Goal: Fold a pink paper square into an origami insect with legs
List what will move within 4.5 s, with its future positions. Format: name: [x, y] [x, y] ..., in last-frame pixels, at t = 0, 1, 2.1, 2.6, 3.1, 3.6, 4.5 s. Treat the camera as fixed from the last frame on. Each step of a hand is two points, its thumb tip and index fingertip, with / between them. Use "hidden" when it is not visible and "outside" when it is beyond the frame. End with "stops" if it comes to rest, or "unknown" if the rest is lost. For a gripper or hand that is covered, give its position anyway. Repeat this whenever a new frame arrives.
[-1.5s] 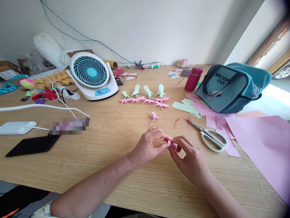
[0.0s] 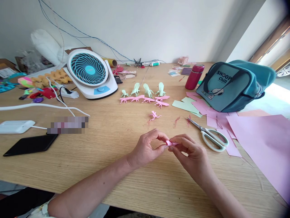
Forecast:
pink folded paper insect wing piece: [170, 144] [173, 142] [175, 137] [180, 134] [181, 134] [181, 134] [179, 136]
pink origami insect body with legs: [155, 115] [155, 115] [153, 119] [164, 129] [167, 132] stops
left hand: [167, 146]/[169, 143] [164, 136]/[163, 133] [155, 119]/[156, 119] [166, 133]/[167, 130] [171, 137]/[170, 133] stops
right hand: [171, 147]/[168, 144] [169, 144]/[170, 143] [173, 140]/[172, 138] [178, 137]/[178, 135] [179, 138]/[179, 135] [181, 138]/[179, 135] [178, 139]/[177, 137]

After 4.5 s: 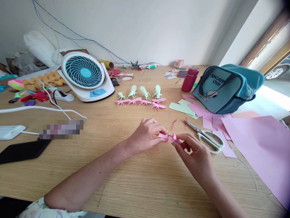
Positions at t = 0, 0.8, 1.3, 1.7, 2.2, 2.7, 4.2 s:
pink folded paper insect wing piece: [176, 139] [176, 142] [178, 141] [179, 141] [182, 145] [184, 143] [183, 137]
pink origami insect body with legs: [164, 137] [166, 138] [168, 138] [169, 137] [170, 138] [170, 138] [164, 136]
left hand: [168, 140]/[167, 137] [169, 140]/[169, 138] [172, 140]/[171, 139] [173, 140]/[172, 138] [175, 142]/[173, 139] [176, 143]/[173, 139] [166, 140]/[167, 133]
right hand: [175, 143]/[174, 140] [174, 144]/[172, 141] [176, 144]/[173, 140] [176, 144]/[174, 139] [175, 145]/[179, 143] [176, 145]/[179, 142] [182, 136]/[184, 137]

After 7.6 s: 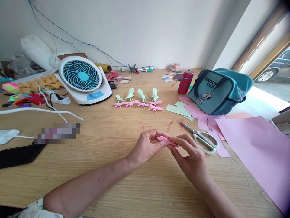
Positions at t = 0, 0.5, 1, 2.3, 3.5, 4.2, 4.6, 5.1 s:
pink folded paper insect wing piece: [169, 141] [171, 142] [173, 137] [169, 136] [174, 142] [173, 143] [174, 144] [177, 144]
pink origami insect body with legs: [161, 139] [162, 140] [159, 138] [161, 134] [164, 139] [163, 142] [165, 142] [167, 143]
left hand: [171, 142]/[169, 138] [169, 139]/[167, 135] [161, 142]/[164, 136] [164, 136]/[162, 133] [167, 142]/[169, 138] [165, 144]/[168, 140] [166, 143]/[168, 142] [167, 143]/[167, 143]
right hand: [171, 144]/[168, 141] [171, 145]/[168, 141] [176, 142]/[174, 138] [178, 143]/[172, 137] [174, 144]/[169, 141] [172, 145]/[168, 143] [171, 145]/[170, 144] [172, 143]/[170, 143]

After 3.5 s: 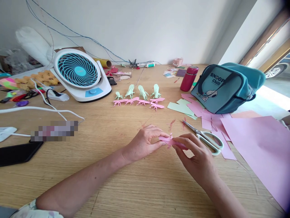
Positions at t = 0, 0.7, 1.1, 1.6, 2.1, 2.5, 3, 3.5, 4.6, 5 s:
pink folded paper insect wing piece: [176, 144] [175, 145] [177, 145] [180, 146] [182, 146] [182, 146] [181, 145] [175, 144] [175, 145] [178, 147]
pink origami insect body with legs: [165, 140] [165, 143] [167, 144] [169, 144] [172, 141] [172, 141] [170, 145] stops
left hand: [169, 143]/[172, 139] [167, 145]/[170, 141] [168, 145]/[170, 143] [169, 145]/[169, 145] [167, 145]/[173, 141] [168, 146]/[173, 143] [170, 146]/[171, 144] [170, 144]/[171, 144] [170, 145]/[171, 146] [169, 146]/[172, 146]
right hand: [177, 146]/[172, 142] [174, 146]/[170, 144] [173, 147]/[173, 145] [174, 145]/[172, 144] [175, 144]/[173, 143] [176, 144]/[173, 145] [177, 145]/[176, 146] [179, 148]/[175, 147] [177, 149]/[174, 149] [178, 148]/[174, 150]

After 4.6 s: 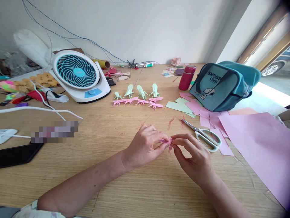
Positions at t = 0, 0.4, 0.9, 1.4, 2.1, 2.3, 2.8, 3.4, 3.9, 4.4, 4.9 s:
pink folded paper insect wing piece: [173, 142] [176, 144] [175, 145] [174, 145] [177, 143] [177, 143] [178, 145] [180, 146] [178, 147] [179, 145] [180, 142]
right hand: [176, 146]/[172, 146] [176, 145]/[172, 147] [175, 147]/[172, 149] [175, 146]/[172, 149] [175, 144]/[174, 142] [176, 144]/[175, 142] [177, 145]/[173, 146] [177, 145]/[174, 148] [176, 147]/[174, 149] [178, 144]/[176, 147] [178, 143]/[176, 139]

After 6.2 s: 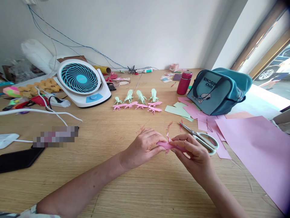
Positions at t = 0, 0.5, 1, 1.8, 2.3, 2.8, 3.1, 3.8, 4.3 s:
pink folded paper insect wing piece: [173, 147] [173, 146] [167, 150] [164, 152] [162, 151] [162, 151] [162, 153] [160, 153] [161, 149]
pink origami insect body with legs: [166, 147] [166, 146] [158, 151] [157, 153] [156, 152] [155, 153] [156, 154] [154, 155] [157, 152]
left hand: [167, 148]/[169, 145] [168, 148]/[169, 145] [157, 153]/[159, 149] [156, 152]/[158, 151] [156, 157]/[158, 146] [150, 146]/[152, 145] [148, 143]/[149, 144] [148, 138]/[151, 153] [155, 151]/[155, 150]
right hand: [174, 149]/[170, 145] [173, 149]/[169, 146] [166, 154]/[163, 147] [163, 154]/[159, 151] [166, 156]/[162, 151] [164, 155]/[160, 150] [163, 155]/[160, 152] stops

